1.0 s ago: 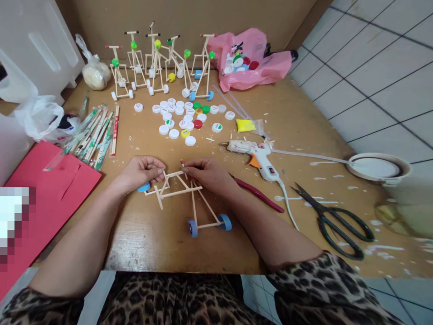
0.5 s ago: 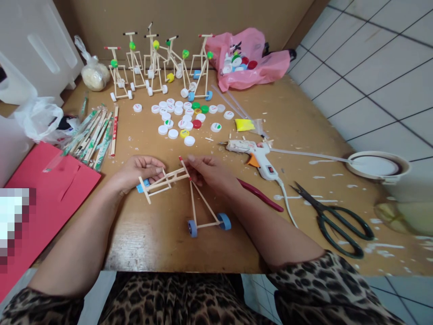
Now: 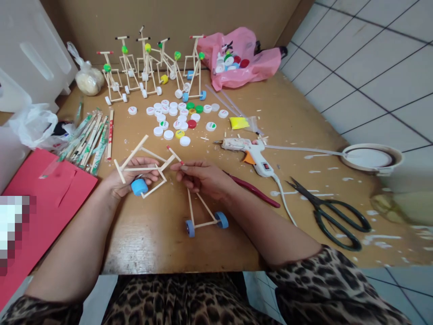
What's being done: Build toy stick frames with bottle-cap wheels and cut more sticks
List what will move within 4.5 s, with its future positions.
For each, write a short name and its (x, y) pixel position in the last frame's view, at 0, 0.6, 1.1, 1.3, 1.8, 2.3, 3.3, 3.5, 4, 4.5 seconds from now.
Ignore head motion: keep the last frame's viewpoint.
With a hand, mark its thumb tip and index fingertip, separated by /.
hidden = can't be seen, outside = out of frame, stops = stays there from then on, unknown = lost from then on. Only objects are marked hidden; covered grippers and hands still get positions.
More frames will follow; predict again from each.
stick frame with one blue wheel: (145, 169) (141, 166) (141, 166) (141, 166) (142, 167) (145, 167) (159, 183) (159, 183) (162, 185) (172, 194)
left hand: (159, 168)/(158, 164) (159, 171)/(157, 164) (159, 171)/(157, 165) (159, 171)/(157, 164) (160, 169)/(157, 164) (160, 168)/(158, 165) (166, 172)/(161, 169) (166, 172)/(161, 169) (168, 177)/(161, 166) (169, 178)/(165, 164)
right hand: (176, 168)/(172, 169) (173, 186)/(157, 169) (177, 184)/(160, 171) (178, 181)/(163, 170) (178, 182)/(163, 171) (179, 168)/(181, 168) (179, 163)/(182, 171) (179, 164)/(181, 171) (181, 166)/(181, 170) (181, 174)/(177, 176)

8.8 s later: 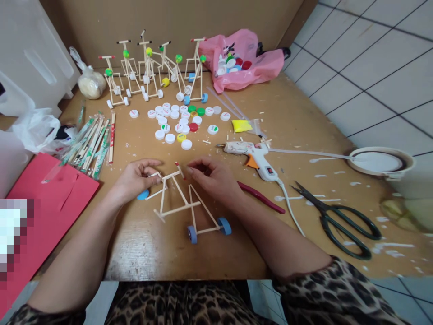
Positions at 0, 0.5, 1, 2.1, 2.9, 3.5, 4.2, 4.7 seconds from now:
stick frame with one blue wheel: (168, 190) (161, 177) (155, 171) (158, 169) (155, 152) (159, 154) stops
left hand: (167, 180)/(163, 166) (164, 172)/(157, 167) (151, 166)/(147, 160) (151, 182)/(148, 161) (150, 166)/(141, 142) (157, 165)/(153, 152) stops
right hand: (187, 169)/(185, 170) (190, 167)/(186, 170) (190, 168)/(185, 169) (208, 155)/(205, 155) (203, 156)/(198, 156) (173, 152)/(169, 153) (173, 152)/(167, 156) (173, 152)/(166, 157)

